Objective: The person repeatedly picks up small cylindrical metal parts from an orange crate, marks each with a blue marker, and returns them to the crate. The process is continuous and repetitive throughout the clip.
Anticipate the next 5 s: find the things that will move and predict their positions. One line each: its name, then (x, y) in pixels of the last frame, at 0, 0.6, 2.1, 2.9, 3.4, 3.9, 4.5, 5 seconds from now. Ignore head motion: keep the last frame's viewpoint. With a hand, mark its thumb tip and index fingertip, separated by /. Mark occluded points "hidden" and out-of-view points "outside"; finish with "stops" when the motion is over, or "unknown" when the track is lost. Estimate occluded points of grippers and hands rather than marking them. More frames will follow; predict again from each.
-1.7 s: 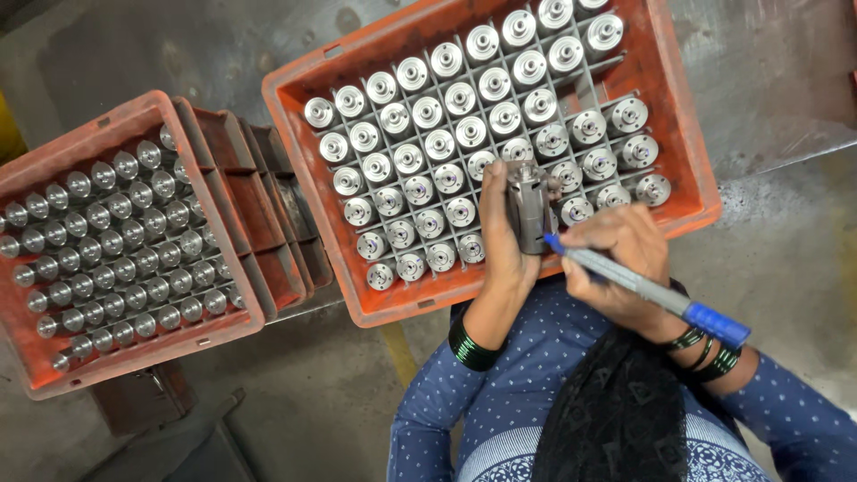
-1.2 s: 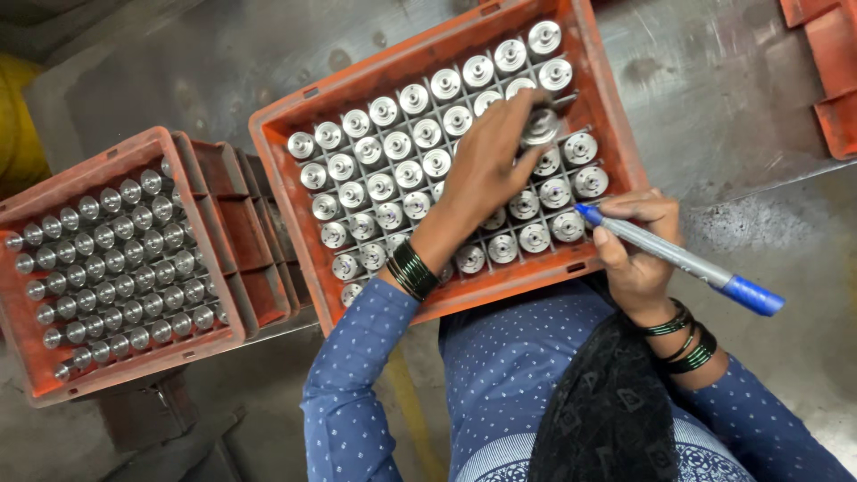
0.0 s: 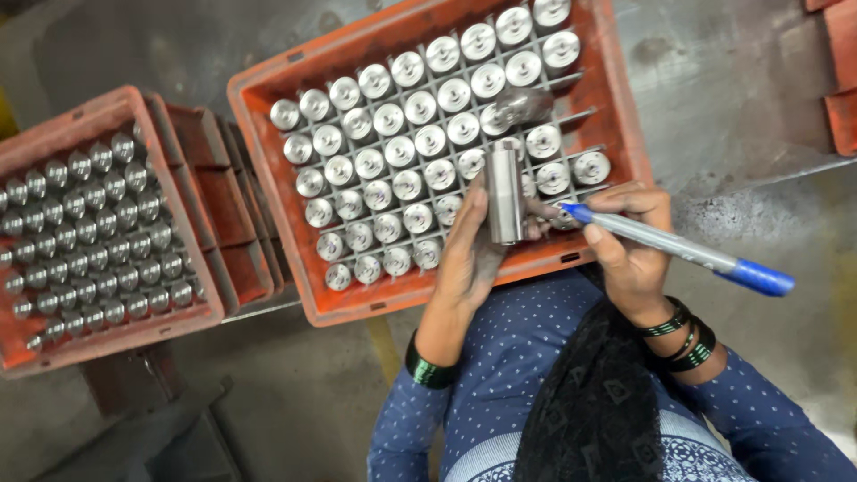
blue and grey marker: (676, 249) (623, 290) (672, 274) (663, 265) (663, 261) (669, 259) (684, 253) (676, 259)
cylindrical metal part: (505, 191) (492, 221) (520, 180) (571, 92) stops
cylindrical metal part: (544, 141) (544, 141) (544, 141) (544, 141) (544, 141) (542, 148) (496, 165) (498, 210)
left hand: (477, 192)/(509, 165) (451, 174)/(492, 176) (527, 171)/(507, 143) (500, 117)/(517, 78) (562, 82)/(596, 33) (517, 150)/(557, 115) (473, 151)/(484, 131) (463, 176)/(505, 159)
right hand: (590, 224)/(613, 204) (539, 263)/(554, 248) (587, 227)/(615, 210) (587, 217)/(612, 207) (591, 214)/(614, 202) (591, 217)/(615, 203) (604, 215)/(629, 199) (593, 226)/(615, 212)

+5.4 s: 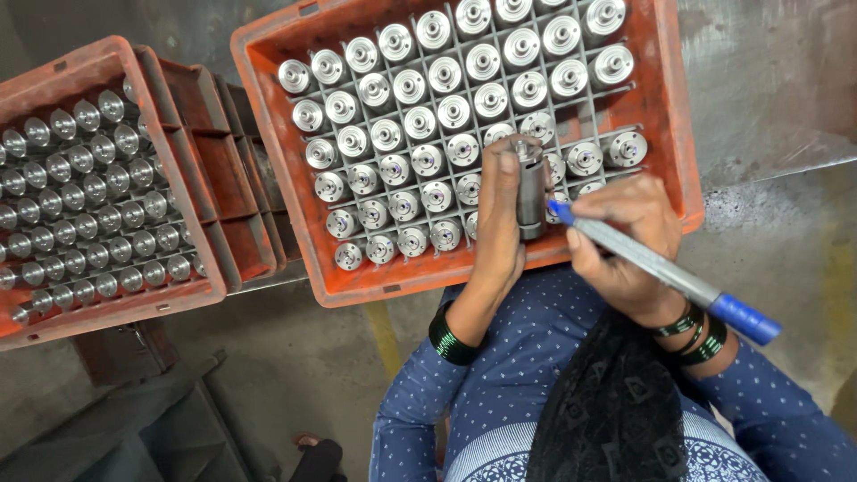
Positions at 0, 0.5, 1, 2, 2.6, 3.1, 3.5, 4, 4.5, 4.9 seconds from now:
blue and grey marker: (663, 270) (639, 265) (623, 292) (717, 245) (715, 258) (735, 262) (734, 259) (697, 256) (717, 236) (664, 182)
cylindrical metal part: (530, 191) (520, 197) (515, 200) (540, 198) (530, 212) (566, 165) (611, 171) (613, 185) (627, 95) (627, 124)
left hand: (501, 156)/(532, 145) (490, 152)/(526, 153) (479, 148)/(519, 155) (526, 168)/(523, 153) (497, 166)/(553, 168) (539, 118)/(564, 113) (565, 108)/(628, 117) (569, 123)/(637, 133) (647, 89)/(625, 39) (521, 143)/(532, 106)
right hand: (569, 220)/(591, 207) (558, 223)/(571, 213) (543, 244)/(560, 233) (628, 197)/(660, 182) (624, 204)/(661, 192) (663, 211)/(705, 195) (665, 211)/(705, 193) (633, 211)/(681, 203) (696, 210)/(720, 192) (600, 180)/(649, 142)

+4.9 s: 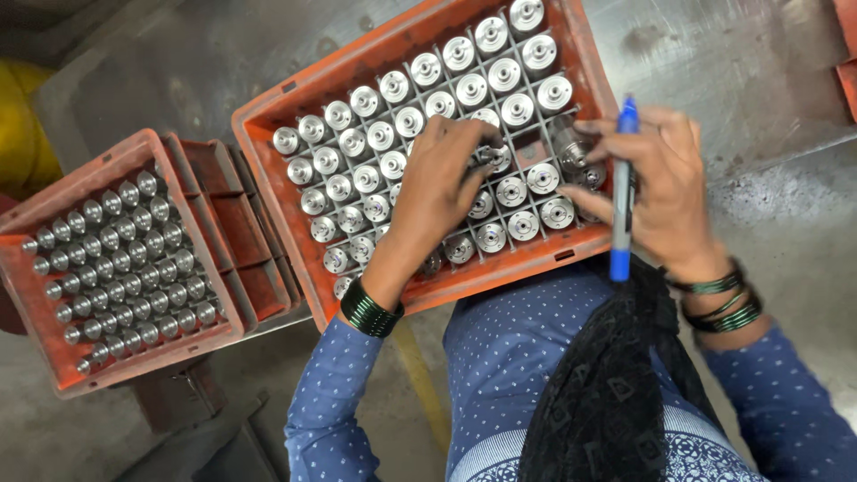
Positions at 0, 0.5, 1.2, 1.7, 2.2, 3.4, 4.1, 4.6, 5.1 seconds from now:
blue and grey marker: (624, 190) (668, 143) (643, 194) hidden hidden (624, 272) (617, 282) (574, 205) (622, 139)
cylindrical metal part: (572, 145) (579, 161) (564, 220) hidden hidden hidden hidden hidden hidden
cylindrical metal part: (495, 157) (495, 157) (495, 157) (495, 157) hidden (490, 222) (494, 225) (507, 222) (567, 121)
left hand: (489, 171)/(490, 138) (577, 241)/(536, 150) (565, 279)/(536, 213) (493, 192)/(482, 148) (487, 163)/(513, 139) (468, 192)/(488, 183) (454, 184)/(489, 183) (484, 168)/(496, 156) (453, 180)/(481, 145)
right hand: (567, 196)/(603, 156) (570, 149)/(635, 100) (556, 206)/(591, 158) unknown

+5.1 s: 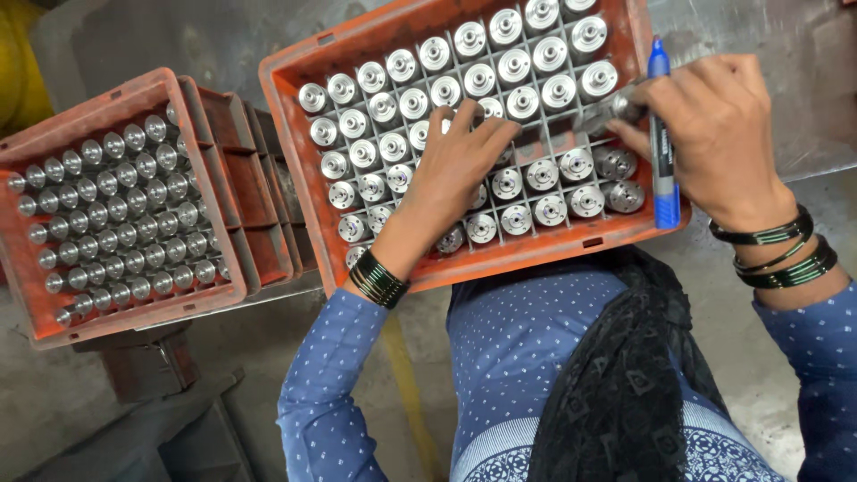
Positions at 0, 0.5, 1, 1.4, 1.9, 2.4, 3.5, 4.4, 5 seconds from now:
blue and grey marker: (662, 137) (712, 177) (671, 219) (663, 221) (681, 220) (629, 265) (732, 213) stops
cylindrical metal part: (493, 162) (488, 177) (514, 195) (521, 198) (511, 204) (511, 213) (563, 132) stops
cylindrical metal part: (464, 159) (464, 159) (464, 159) (464, 159) (464, 159) (464, 159) (464, 159) (459, 154) (537, 190)
left hand: (477, 162)/(513, 129) (450, 174)/(441, 131) (489, 162)/(509, 146) (494, 168)/(516, 153) (473, 161)/(522, 167) (486, 165)/(518, 171) (582, 151)/(555, 115) (471, 161)/(446, 125) (506, 155)/(544, 159)
right hand: (618, 126)/(642, 108) (630, 157)/(663, 111) (612, 186)/(636, 162) (603, 185)/(625, 165) (602, 194)/(617, 172) (550, 231)/(559, 221) (636, 189)/(661, 175) (641, 187)/(663, 177) (635, 194)/(660, 181)

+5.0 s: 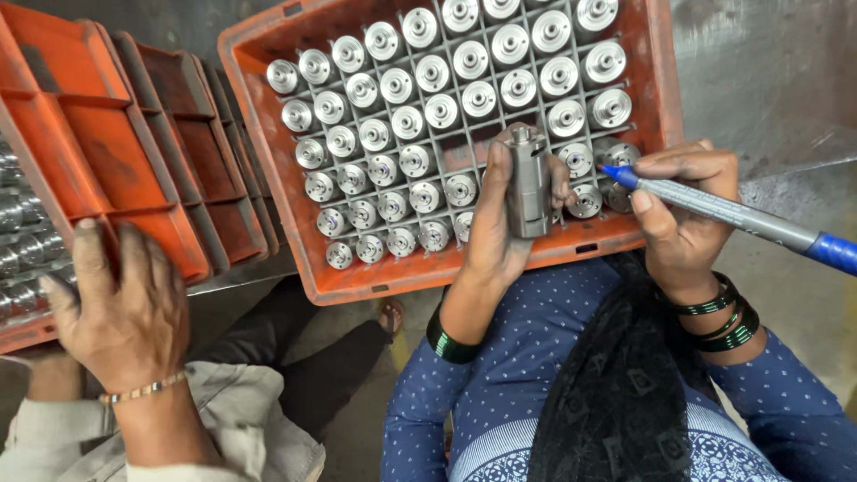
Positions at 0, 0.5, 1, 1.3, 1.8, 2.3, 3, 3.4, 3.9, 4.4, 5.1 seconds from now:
blue and grey marker: (734, 216) (639, 291) (660, 275) (672, 272) (707, 240) (712, 225) (714, 232) (628, 286) (626, 271) (604, 287) (717, 207)
cylindrical metal part: (528, 185) (524, 197) (530, 197) (529, 177) (546, 135) (525, 129) stops
cylindrical metal part: (415, 161) (415, 161) (415, 161) (415, 161) (415, 161) (440, 178) (476, 203) (492, 202) (496, 201) (490, 198) (521, 200)
left hand: (495, 145)/(537, 149) (509, 156)/(525, 148) (493, 148)/(524, 147) (528, 148)/(509, 128) (543, 160)/(552, 117) (436, 164)/(416, 120) (442, 155)/(495, 162) (455, 153)/(498, 152) (453, 153)/(499, 150) (450, 153)/(492, 152) (498, 174)/(493, 139)
right hand: (633, 191)/(660, 177) (560, 231)/(571, 226) (565, 225)/(577, 218) (580, 223)/(598, 214) (612, 194)/(640, 182) (616, 186)/(645, 174) (617, 190)/(645, 175) (542, 239)/(556, 229) (536, 229)/(553, 221) (530, 236)/(541, 232) (624, 182)/(660, 160)

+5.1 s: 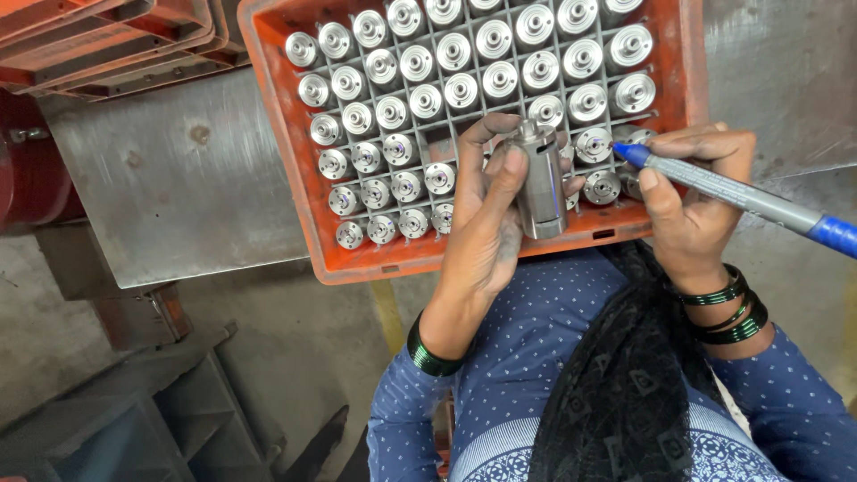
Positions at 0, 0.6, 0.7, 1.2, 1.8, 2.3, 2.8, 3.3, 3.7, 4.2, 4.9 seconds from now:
blue and grey marker: (739, 197) (737, 194) (735, 191) (719, 180) (726, 182) (725, 197) (625, 268) (628, 286) (649, 286) (713, 239) (709, 238)
cylindrical metal part: (540, 182) (512, 126) (506, 123) stops
cylindrical metal part: (398, 149) (398, 149) (398, 149) (432, 162) (477, 180) (504, 186) (501, 199) (507, 193) (508, 194) (494, 191) (461, 141)
left hand: (518, 154)/(512, 121) (519, 138)/(520, 91) (493, 121)/(482, 77) (421, 152)/(407, 111) (443, 129)/(481, 122) (467, 139)/(509, 141) (483, 147)/(506, 151) (468, 139)/(511, 143) (472, 134)/(516, 143) (484, 158)/(487, 138) (485, 150)/(470, 117)
right hand: (643, 169)/(681, 149) (644, 168)/(680, 152) (646, 168)/(683, 150) (650, 169)/(690, 153) (653, 165)/(694, 152) (641, 175)/(677, 161) (545, 218)/(557, 210) (546, 231)/(561, 224) (561, 239)/(576, 229) (621, 191)/(656, 179) (619, 191)/(658, 180)

